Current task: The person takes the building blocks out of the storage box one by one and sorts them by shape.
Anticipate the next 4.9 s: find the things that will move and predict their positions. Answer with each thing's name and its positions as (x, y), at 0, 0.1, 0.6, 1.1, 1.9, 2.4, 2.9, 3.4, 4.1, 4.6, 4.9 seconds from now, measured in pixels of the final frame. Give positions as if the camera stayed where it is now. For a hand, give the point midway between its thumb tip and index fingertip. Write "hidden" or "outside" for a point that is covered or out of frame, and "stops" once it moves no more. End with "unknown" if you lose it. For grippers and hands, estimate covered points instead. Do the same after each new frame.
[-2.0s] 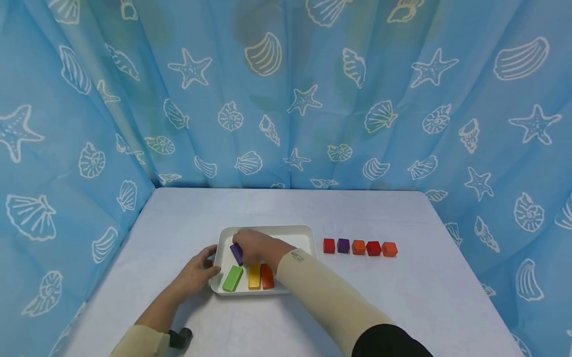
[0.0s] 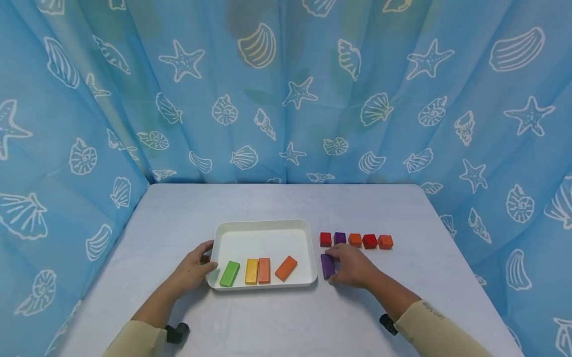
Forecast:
green rectangular block: (230, 274) (230, 274) (230, 274) (230, 274) (228, 273) (228, 269) (231, 266) (269, 251) (341, 259) (346, 265) (345, 265)
right hand: (329, 264) (329, 264) (330, 264) (316, 252) (235, 271) (239, 273) (239, 264) (275, 250) (344, 259) (349, 263) (348, 263)

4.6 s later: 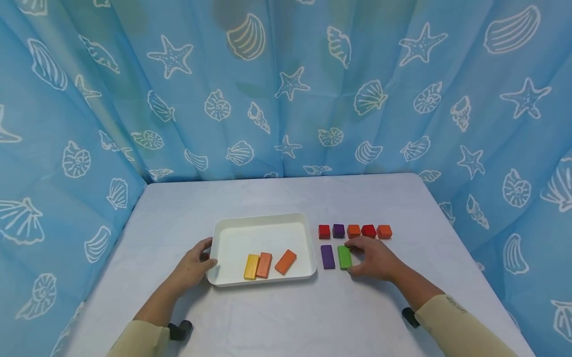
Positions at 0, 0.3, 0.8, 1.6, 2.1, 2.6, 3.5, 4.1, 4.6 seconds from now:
yellow rectangular block: (251, 267) (251, 267) (251, 267) (251, 267) (250, 264) (249, 263) (259, 254) (267, 249) (283, 245)
right hand: (348, 255) (346, 254) (346, 253) (281, 253) (255, 262) (257, 261) (265, 252) (273, 248) (288, 244)

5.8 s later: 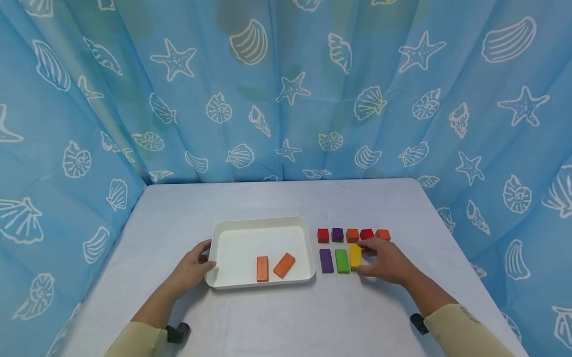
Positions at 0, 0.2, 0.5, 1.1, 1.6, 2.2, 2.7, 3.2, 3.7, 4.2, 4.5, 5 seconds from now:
orange rectangular block: (262, 269) (262, 269) (262, 269) (262, 269) (262, 269) (261, 265) (266, 259) (297, 247) (347, 247) (375, 258) stops
right hand: (357, 255) (360, 259) (359, 260) (348, 253) (279, 262) (268, 265) (272, 257) (301, 247) (348, 247) (375, 257) (374, 259) (369, 251)

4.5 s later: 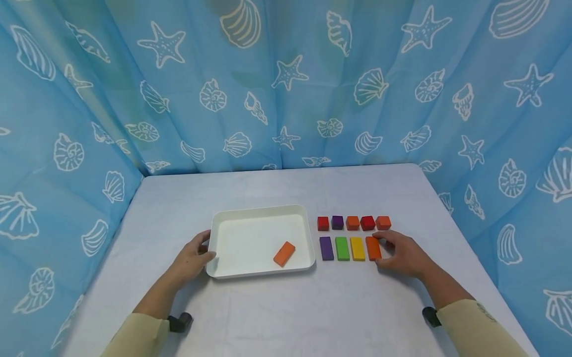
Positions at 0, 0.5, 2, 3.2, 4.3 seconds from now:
orange rectangular block: (284, 254) (284, 254) (281, 251) (296, 237) (345, 232)
right hand: (374, 247) (369, 239) (285, 253) (300, 237) (345, 231)

